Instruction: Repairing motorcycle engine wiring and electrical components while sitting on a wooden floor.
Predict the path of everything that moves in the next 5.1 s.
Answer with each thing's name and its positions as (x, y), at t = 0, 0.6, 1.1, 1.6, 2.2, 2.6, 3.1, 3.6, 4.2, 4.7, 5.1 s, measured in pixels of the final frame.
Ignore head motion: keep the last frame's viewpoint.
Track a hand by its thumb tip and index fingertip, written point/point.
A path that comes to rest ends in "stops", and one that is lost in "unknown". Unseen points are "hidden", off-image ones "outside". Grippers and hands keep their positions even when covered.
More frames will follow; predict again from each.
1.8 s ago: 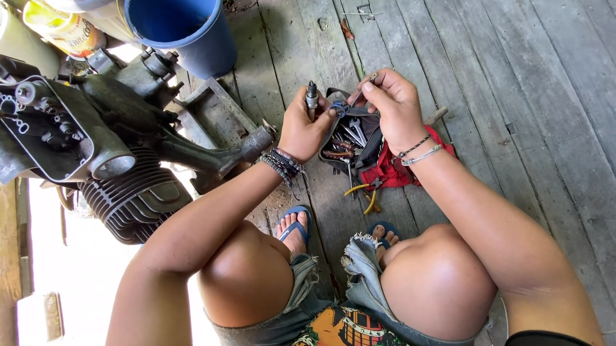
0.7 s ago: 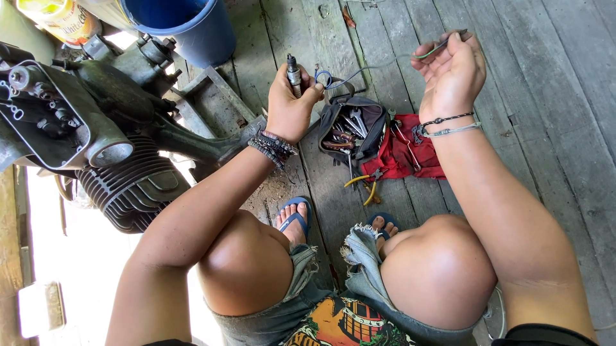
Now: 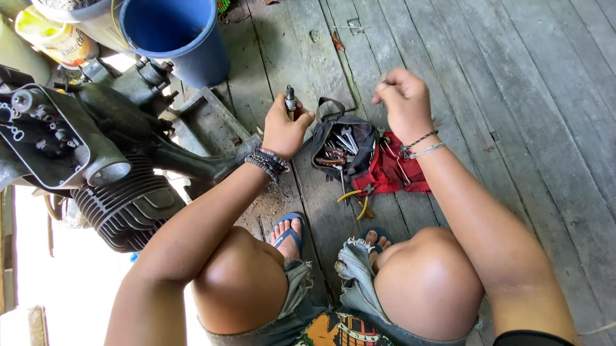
spark plug: (291, 101) (319, 108) (326, 109) (327, 106) (329, 108) (330, 108) (329, 112) stops
thin flat metal scraping tool: (387, 84) (363, 102) (356, 103) (365, 102) (355, 107) (355, 105) (355, 112) stops
left hand: (309, 115)/(299, 109) (324, 114)/(333, 114) (331, 118)/(335, 123) (324, 109)/(341, 113) (325, 111)/(339, 118) (326, 114)/(338, 119) (325, 117)/(336, 121) stops
right hand: (380, 87)/(377, 92) (352, 105)/(349, 103) (341, 103)/(340, 107) (357, 103)/(353, 107) (347, 106)/(347, 113) (348, 104)/(347, 112) (347, 110)/(347, 118) stops

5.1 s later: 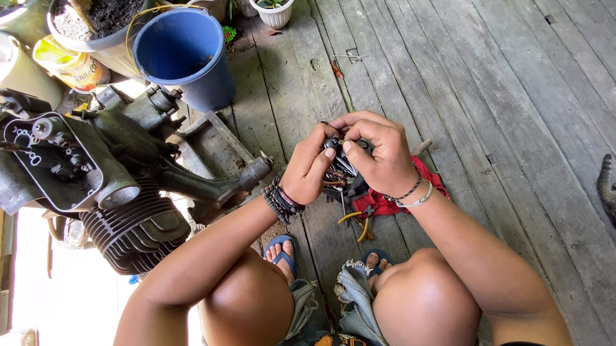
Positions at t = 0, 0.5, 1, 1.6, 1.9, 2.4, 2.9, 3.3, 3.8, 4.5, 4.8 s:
spark plug: (331, 144) (330, 144) (332, 150) (332, 146) (328, 146) (334, 153) stops
left hand: (330, 149)/(338, 147) (329, 149)/(338, 146) (340, 156)/(340, 142) (339, 150)/(338, 138) (333, 152)/(335, 141) (338, 155)/(345, 145) (337, 159)/(342, 153) stops
right hand: (346, 141)/(349, 150) (345, 145)/(348, 153) (355, 145)/(358, 156) (349, 142)/(353, 154) (349, 142)/(353, 152) (347, 149)/(351, 157) (347, 153)/(351, 161) (347, 154)/(350, 161) (345, 154)/(349, 159) (349, 150)/(351, 159) (348, 150)/(351, 158)

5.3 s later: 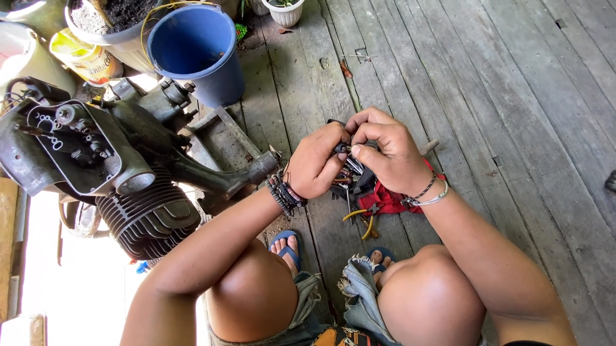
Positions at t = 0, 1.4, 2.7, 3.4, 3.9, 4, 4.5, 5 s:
spark plug: (341, 149) (345, 161) (339, 139) (337, 147) stops
left hand: (345, 153)/(348, 149) (342, 166)/(349, 162) (332, 142)/(343, 141) (330, 144)/(341, 146) stops
right hand: (354, 149)/(357, 157) (357, 157)/(362, 164) (353, 136)/(356, 143) (352, 142)/(356, 151) (354, 142)/(359, 153) stops

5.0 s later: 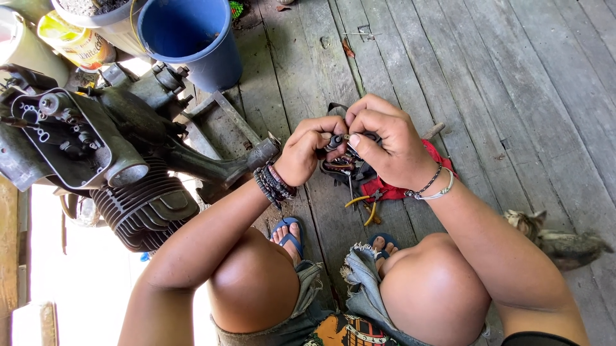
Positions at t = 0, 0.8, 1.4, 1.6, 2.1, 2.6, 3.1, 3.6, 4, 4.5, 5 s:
spark plug: (333, 141) (334, 139) (336, 144) (337, 145) (336, 147) (337, 147) (337, 150) (335, 149) (339, 158) (333, 147) (337, 141)
thin flat metal scraping tool: (359, 136) (360, 138) (360, 140) (360, 141) (362, 142) (361, 143) (361, 142) (361, 143) (359, 150) (357, 141) (361, 135)
left hand: (328, 139)/(339, 141) (330, 140)/(345, 144) (330, 144)/(343, 147) (330, 145)/(345, 145) (330, 147)/(342, 153) (330, 146)/(343, 150) (330, 148)/(344, 157) (328, 150)/(341, 153) (333, 159)/(340, 160) (325, 145)/(339, 151) (330, 141)/(345, 143)
right hand: (352, 137)/(356, 146) (350, 139)/(353, 147) (350, 143)/(353, 149) (349, 144)/(354, 150) (350, 144)/(355, 151) (348, 144)/(354, 152) (351, 148)/(356, 155) (348, 148)/(354, 154) (344, 155)/(351, 157) (347, 146)/(351, 151) (348, 140)/(351, 145)

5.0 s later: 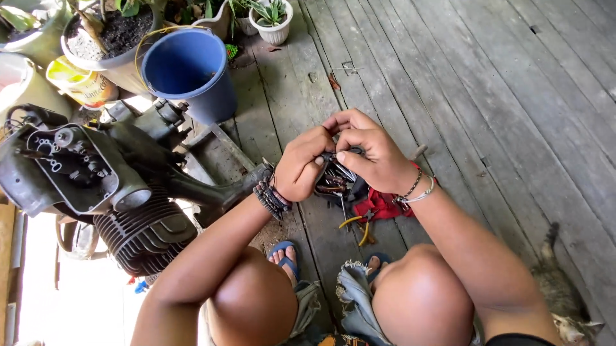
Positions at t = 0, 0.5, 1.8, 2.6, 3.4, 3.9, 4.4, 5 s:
spark plug: (326, 157) (324, 155) (325, 162) (323, 165) (322, 164) (327, 172) (322, 167) (324, 163)
thin flat metal scraping tool: (348, 151) (350, 149) (350, 156) stops
left hand: (320, 157)/(334, 158) (321, 160)/(339, 151) (322, 167)/(336, 161) (319, 169)/(334, 163) (317, 166)/(331, 161) (325, 174)/(333, 169) (318, 171)/(329, 166) (321, 166)/(332, 160)

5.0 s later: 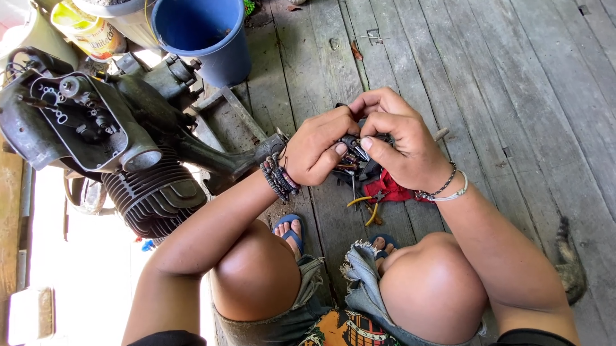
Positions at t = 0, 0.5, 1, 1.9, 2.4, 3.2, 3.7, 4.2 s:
left hand: (345, 144)/(356, 138) (344, 146)/(353, 146) (342, 150)/(355, 151) (338, 139)/(354, 132) (348, 145)/(357, 133) (348, 150)/(355, 142) (347, 147)/(353, 140) (344, 141)/(350, 138)

